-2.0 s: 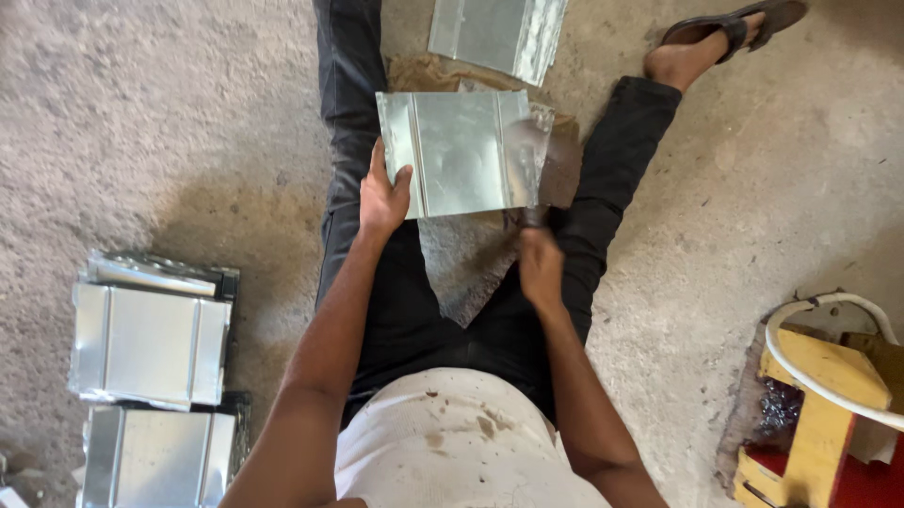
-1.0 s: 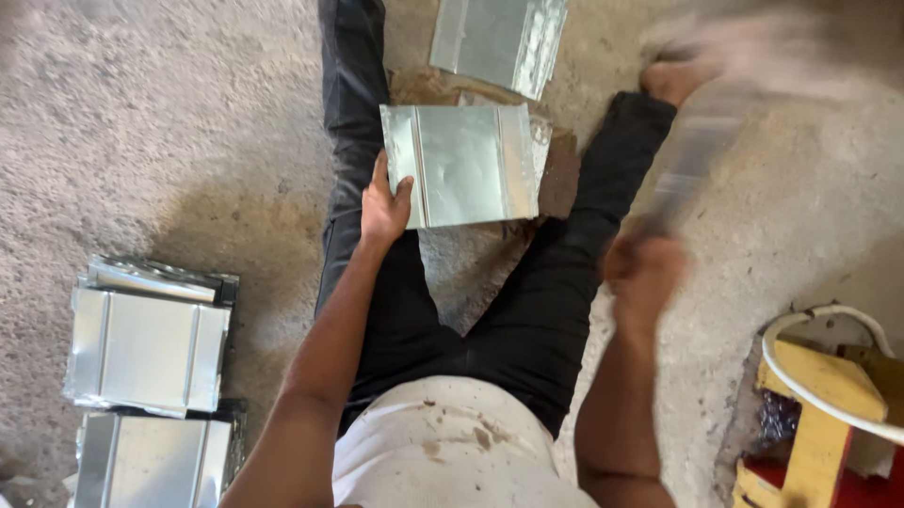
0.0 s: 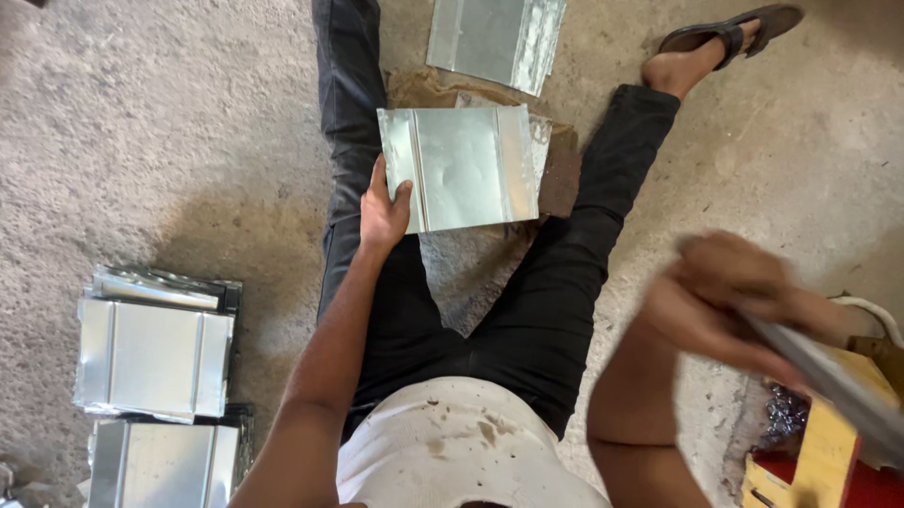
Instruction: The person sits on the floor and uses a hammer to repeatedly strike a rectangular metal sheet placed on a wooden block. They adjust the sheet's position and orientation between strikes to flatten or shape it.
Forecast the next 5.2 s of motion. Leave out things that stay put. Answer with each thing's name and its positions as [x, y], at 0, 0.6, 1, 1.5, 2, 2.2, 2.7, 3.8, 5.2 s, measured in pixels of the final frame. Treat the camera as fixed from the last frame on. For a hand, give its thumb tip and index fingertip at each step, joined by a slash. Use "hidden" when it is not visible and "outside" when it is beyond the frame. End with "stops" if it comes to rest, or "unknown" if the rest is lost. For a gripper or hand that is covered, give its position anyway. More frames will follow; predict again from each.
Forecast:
ball-peen hammer: [826, 378] [840, 288] [518, 164] [758, 272] [814, 207] [768, 285] [748, 143] [571, 200] [559, 200]
rectangular ribbed metal sheet: [458, 168] [459, 173] [456, 171] [458, 171] [463, 173] [461, 173] [462, 174] [467, 114] [461, 109]
left hand: [406, 183]/[381, 154] [407, 184]/[385, 155] [405, 181]/[383, 152] [407, 187]/[387, 159] [411, 186]/[390, 158] [407, 187]/[387, 159] [409, 188]/[391, 161] [480, 235]/[470, 228] [451, 128]/[398, 112]
right hand: [773, 366]/[744, 303] [821, 312]/[762, 257] [522, 215]/[525, 226] [640, 242]/[618, 217] [768, 254]/[703, 231] [657, 259]/[637, 222] [711, 216]/[658, 210] [551, 241]/[542, 257] [550, 219]/[542, 225]

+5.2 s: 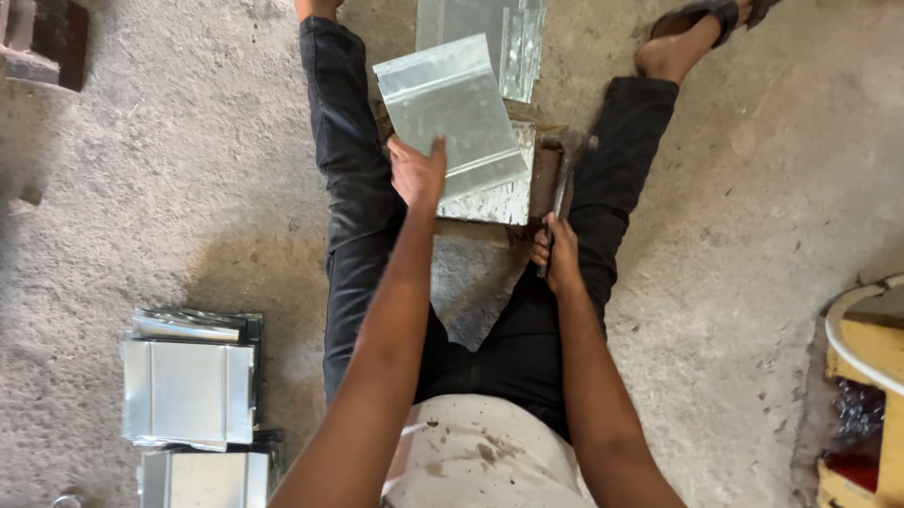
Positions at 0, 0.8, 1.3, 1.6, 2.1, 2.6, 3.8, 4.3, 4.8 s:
ball-peen hammer: [561, 195] [601, 195] [578, 176] [536, 189] [537, 194] [486, 209] [603, 204] [547, 184] [546, 213]
rectangular ribbed metal sheet: [451, 121] [467, 117] [467, 111] [467, 114] [469, 112] [466, 113] [456, 111] [438, 106] [446, 138]
left hand: [442, 141]/[392, 134] [456, 126]/[417, 124] [454, 123]/[416, 122] [453, 120]/[417, 120] [453, 122]/[419, 123] [452, 120]/[418, 121] [431, 119]/[398, 108] [417, 125]/[384, 113] [431, 148]/[392, 143]
right hand: [554, 215]/[548, 222] [586, 225]/[604, 194] [562, 221]/[585, 187] [540, 220]/[556, 184] [528, 240]/[546, 205] [499, 231]/[507, 199] [584, 256]/[609, 222] [547, 213]/[558, 181] [544, 239]/[555, 211]

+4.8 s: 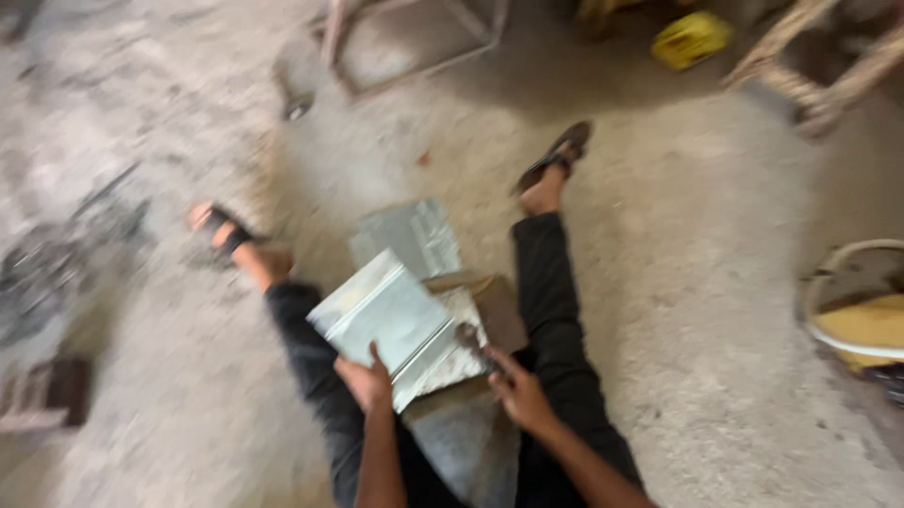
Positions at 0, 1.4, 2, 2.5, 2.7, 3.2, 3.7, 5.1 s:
ball-peen hammer: [482, 353] [489, 370] [460, 378] [728, 418] [593, 408] [664, 369] [546, 288] [570, 276]
left hand: [375, 341]/[342, 350] [355, 352]/[331, 346] [358, 351]/[326, 351] [363, 345]/[334, 342] [362, 345]/[335, 344] [360, 342]/[329, 341] [365, 345]/[334, 344] [370, 351]/[339, 350]
right hand: [490, 376]/[490, 348] [503, 406]/[499, 424] [478, 407]/[490, 422] [678, 414]/[635, 382] [536, 413]/[523, 403] [634, 396]/[588, 371] [560, 365]/[551, 381] [572, 350]/[559, 364]

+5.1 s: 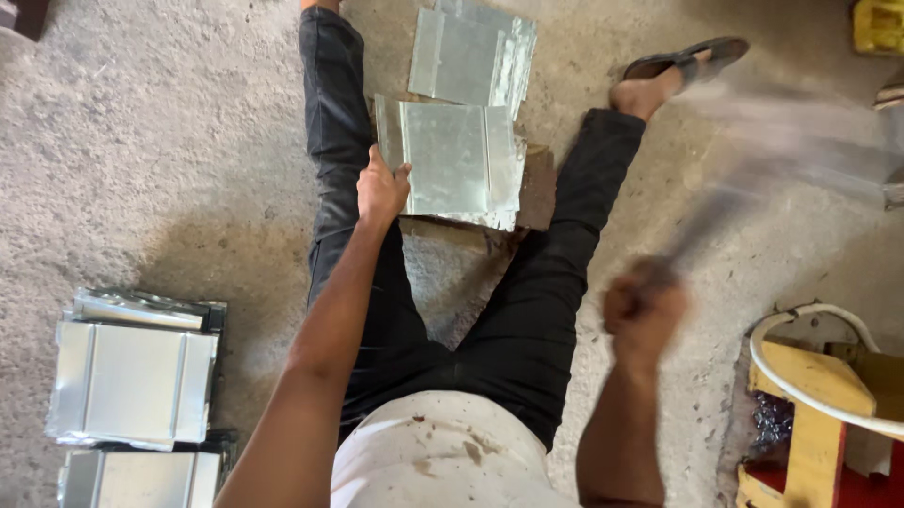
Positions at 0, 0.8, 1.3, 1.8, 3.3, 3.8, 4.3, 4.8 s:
ball-peen hammer: [720, 209] [791, 358] [551, 194] [514, 216] [555, 184] [511, 213] [787, 361] [793, 242]
rectangular ribbed metal sheet: [446, 158] [439, 165] [443, 171] [444, 171] [450, 183] [449, 181] [449, 183] [451, 189]
left hand: [407, 165]/[374, 145] [403, 178]/[371, 163] [407, 181]/[380, 167] [409, 183]/[376, 165] [412, 193]/[384, 179] [411, 194]/[383, 178] [413, 196]/[385, 184] [413, 203]/[384, 188]
right hand: [668, 281]/[633, 284] [754, 368]/[700, 317] [581, 266]/[559, 280] [532, 259]/[527, 276] [568, 246]/[551, 272] [529, 254]/[522, 264] [715, 333]/[684, 288] [717, 283]/[666, 273]

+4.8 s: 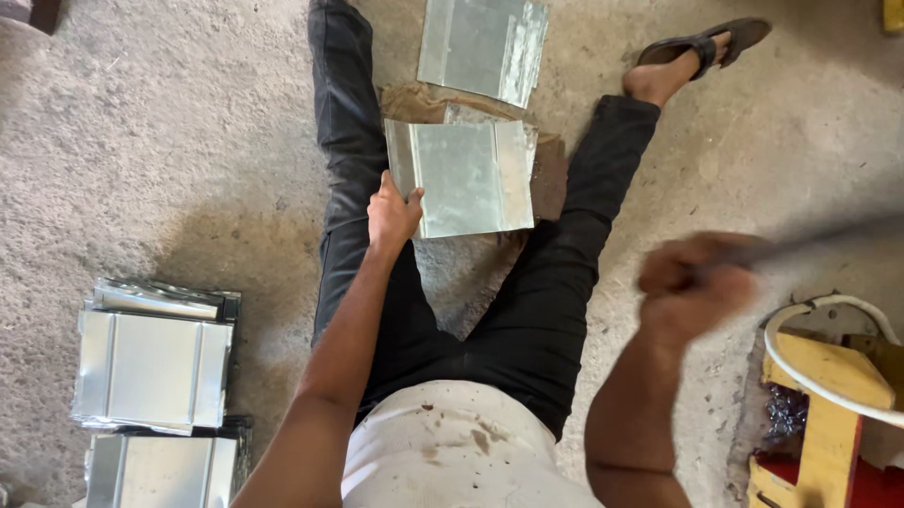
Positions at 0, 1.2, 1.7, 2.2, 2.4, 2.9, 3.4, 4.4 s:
ball-peen hammer: [812, 243] [557, 155] [513, 174] [789, 273] [509, 186] [780, 298] [771, 166] [530, 177]
left hand: [421, 191]/[391, 176] [423, 196]/[391, 178] [420, 193]/[391, 175] [419, 203]/[389, 187] [419, 203]/[388, 183] [421, 208]/[390, 194] stops
right hand: [731, 283]/[678, 270] [574, 226]/[555, 254] [528, 219]/[521, 230] [677, 263]/[658, 239] [521, 228]/[523, 239] [686, 280]/[659, 244] [701, 233]/[652, 231] [522, 229]/[512, 243]

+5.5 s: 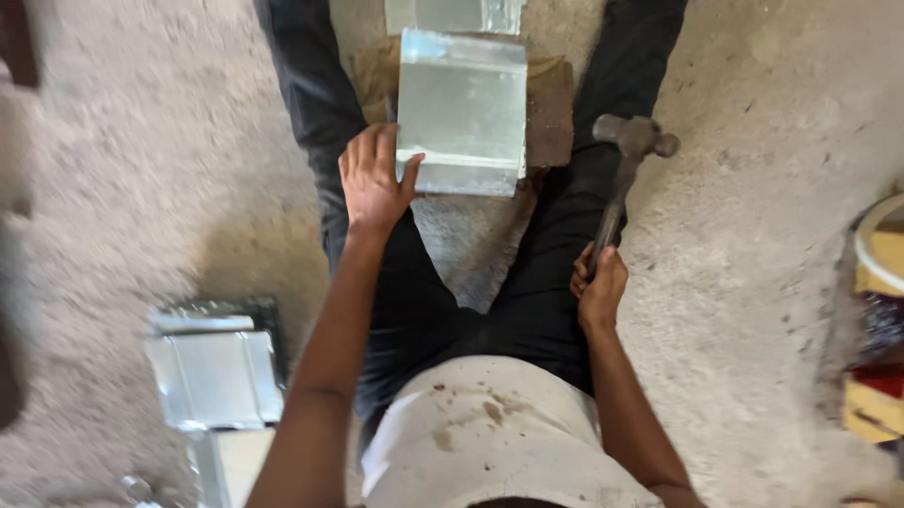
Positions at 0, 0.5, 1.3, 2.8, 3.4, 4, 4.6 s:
ball-peen hammer: [619, 186] [558, 195] [537, 188] [526, 215] [517, 187] [636, 223] [752, 316]
rectangular ribbed metal sheet: [460, 113] [407, 112] [443, 152] [451, 127] [441, 118] [453, 130] [454, 137]
left hand: [420, 158]/[393, 131] [382, 124]/[359, 126] [436, 145]/[363, 106] [428, 127]/[370, 120] [420, 116]/[365, 115] [429, 127]/[377, 131] [431, 137]/[378, 137]
right hand: [612, 247]/[583, 255] [545, 250]/[541, 262] [535, 219]/[530, 215] [543, 261]/[538, 271] [540, 243]/[543, 247] [581, 250]/[577, 243] [673, 301]/[641, 252]

